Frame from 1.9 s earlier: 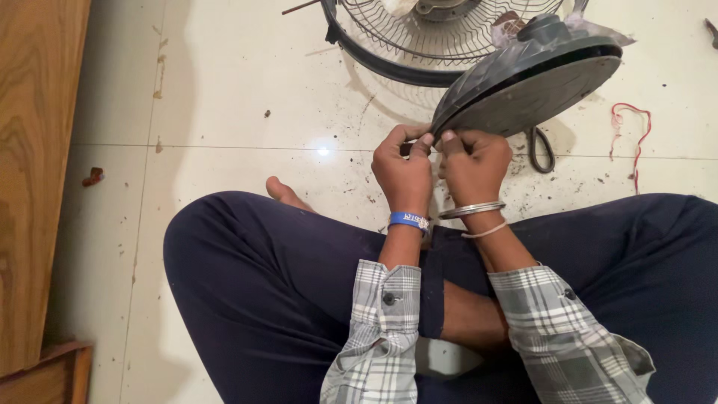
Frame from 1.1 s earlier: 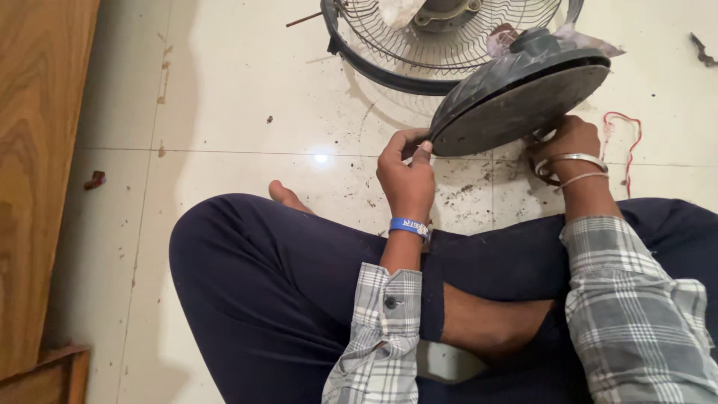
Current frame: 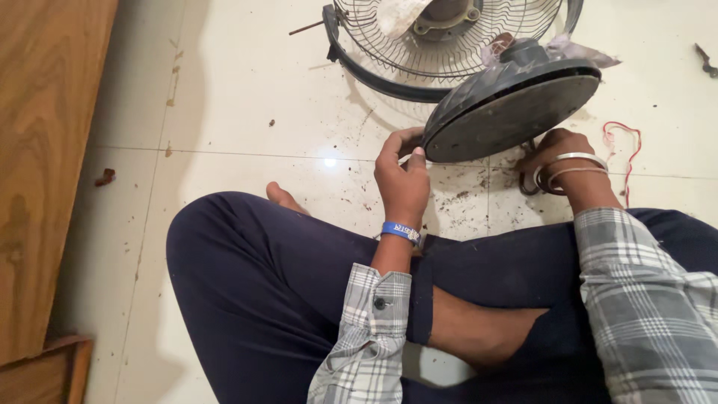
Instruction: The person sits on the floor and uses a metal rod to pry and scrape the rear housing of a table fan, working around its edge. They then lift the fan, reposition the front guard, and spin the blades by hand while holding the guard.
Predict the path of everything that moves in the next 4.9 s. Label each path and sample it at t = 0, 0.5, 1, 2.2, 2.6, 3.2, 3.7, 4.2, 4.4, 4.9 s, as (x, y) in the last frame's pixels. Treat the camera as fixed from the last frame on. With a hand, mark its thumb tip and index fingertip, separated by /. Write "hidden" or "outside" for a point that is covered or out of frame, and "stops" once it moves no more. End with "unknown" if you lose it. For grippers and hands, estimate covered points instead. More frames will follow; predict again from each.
table fan with round dark base: (499, 92) (501, 89) (512, 80) (510, 78) (506, 77) (502, 76) (500, 73) (500, 74) (495, 74) (492, 72)
metal rod with loop handle: (528, 151) (567, 197) (480, 206) (480, 202) (474, 201) (473, 204) (463, 204) (464, 206) (455, 208) (450, 204)
left hand: (419, 151)/(422, 131) (427, 150)/(426, 132) (436, 144)/(435, 120) (432, 143)/(431, 123) (425, 140)/(425, 125) (424, 136)/(422, 122) (421, 134)/(418, 123) (421, 135)/(419, 124) (418, 136)/(415, 122) (435, 150)/(448, 158)
right hand: (519, 168)/(542, 155) (556, 234)/(545, 226) (483, 240)/(483, 216) (488, 236)/(487, 206) (480, 229)/(479, 202) (474, 236)/(478, 207) (464, 225)/(466, 204) (471, 218)/(454, 207) (450, 223)/(451, 208) (445, 213)/(443, 194)

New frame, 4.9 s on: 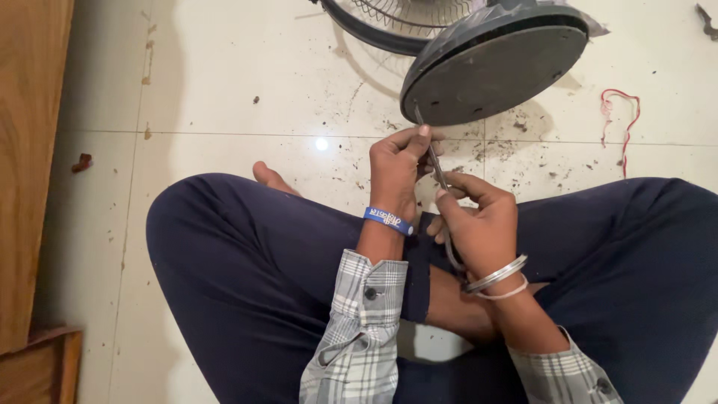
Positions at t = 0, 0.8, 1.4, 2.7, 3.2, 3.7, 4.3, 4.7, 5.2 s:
table fan with round dark base: (482, 47) (490, 42) (493, 37) stops
metal rod with loop handle: (442, 183) (443, 171) (450, 172) (469, 169) (457, 169) stops
left hand: (427, 129)/(440, 137) (408, 109)/(406, 72) (415, 96)/(418, 79) (418, 98)/(419, 85) stops
right hand: (437, 192)/(435, 173) (442, 210)/(448, 169) (464, 198)/(444, 172) (481, 177)/(468, 164) (460, 182)/(452, 163) (469, 179)/(459, 162) (466, 182)/(456, 165) stops

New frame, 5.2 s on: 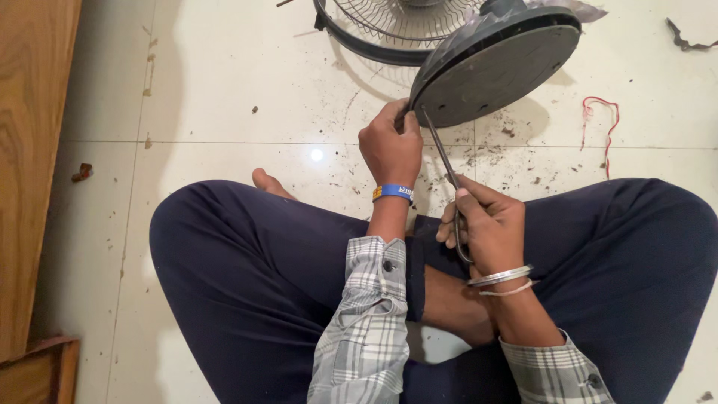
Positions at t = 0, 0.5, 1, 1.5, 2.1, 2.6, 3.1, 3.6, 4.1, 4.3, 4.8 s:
right hand: (459, 191)/(449, 176) (448, 203)/(459, 183) (448, 192)/(446, 165) (457, 191)/(442, 175) (456, 200)/(454, 179) (462, 188)/(446, 177) (446, 196)/(453, 184) (457, 194)/(452, 189) (450, 195)/(436, 194) (442, 206)/(459, 169) (458, 206)/(456, 175)

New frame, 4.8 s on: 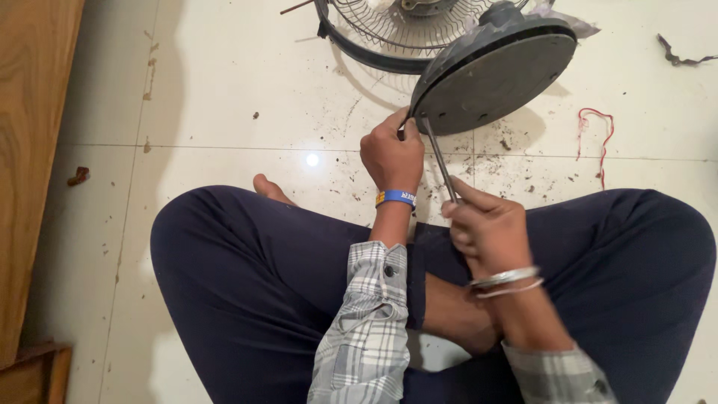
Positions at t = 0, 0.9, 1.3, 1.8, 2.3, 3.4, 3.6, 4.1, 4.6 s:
right hand: (452, 213)/(451, 182) (449, 203)/(454, 184) (465, 183)/(443, 179) (465, 200)/(468, 179) (469, 194)/(456, 181) (458, 205)/(457, 182) (457, 205)/(452, 184) (461, 197)/(449, 189) (449, 205)/(452, 186)

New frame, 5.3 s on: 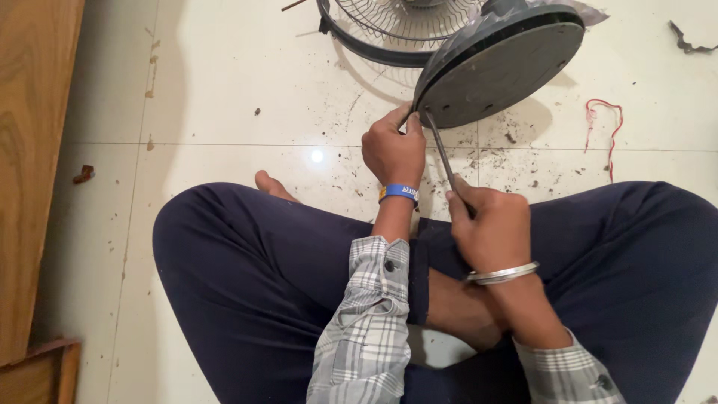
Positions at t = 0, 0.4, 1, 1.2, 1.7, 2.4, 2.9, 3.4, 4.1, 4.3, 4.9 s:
table fan with round dark base: (488, 50) (489, 49) (489, 52) (489, 52) (492, 51) (491, 48) (494, 44) (491, 46) (488, 45) (488, 46) (470, 53)
metal rod with loop handle: (452, 178) (468, 177) (454, 179) (457, 179) (457, 179) (455, 177) (465, 174) (462, 174) (459, 174) (460, 174) (511, 177)
left hand: (414, 115)/(411, 102) (417, 113)/(412, 102) (419, 114)/(414, 101) (419, 114)/(414, 102) (420, 115)/(416, 103) (417, 112)/(415, 102) (422, 107)/(419, 96) (420, 108)/(415, 95) (417, 109)/(412, 97) (416, 108)/(413, 97) (400, 113)/(395, 103)
right hand: (448, 192)/(453, 176) (479, 174)/(458, 174) (452, 198)/(459, 178) (457, 193)/(459, 176) (457, 194)/(460, 177) (453, 189)/(457, 174) (474, 175)/(453, 172) (461, 186)/(462, 174) (462, 180)/(447, 179) (469, 176)/(452, 173) (509, 187)/(499, 176)

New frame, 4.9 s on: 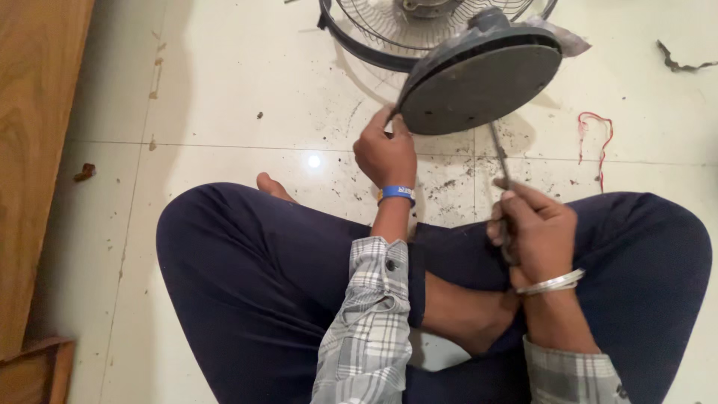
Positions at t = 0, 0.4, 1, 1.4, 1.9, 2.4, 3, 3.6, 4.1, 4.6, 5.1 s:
table fan with round dark base: (469, 62) (441, 73) (430, 76) (419, 70) (404, 76) (371, 82) stops
metal rod with loop handle: (507, 185) (524, 176) (525, 145) (504, 122) (492, 122) (483, 133) (481, 181) (477, 192) (470, 213) (489, 192) (489, 192)
left hand: (399, 118)/(394, 109) (364, 119)/(361, 107) (404, 87)/(373, 47) (435, 94)/(436, 31) (416, 98)/(413, 41) (446, 107)/(455, 54) (435, 81)/(439, 75) (439, 77)/(440, 74) stops
right hand: (505, 195)/(495, 184) (519, 187)/(514, 173) (504, 146)/(521, 140) (476, 125)/(499, 118) (464, 127)/(487, 115) (461, 141)/(476, 128) (477, 207)/(487, 177) (475, 219)/(480, 188) (476, 238)/(475, 207) (491, 217)/(494, 186) (492, 219)/(496, 188)

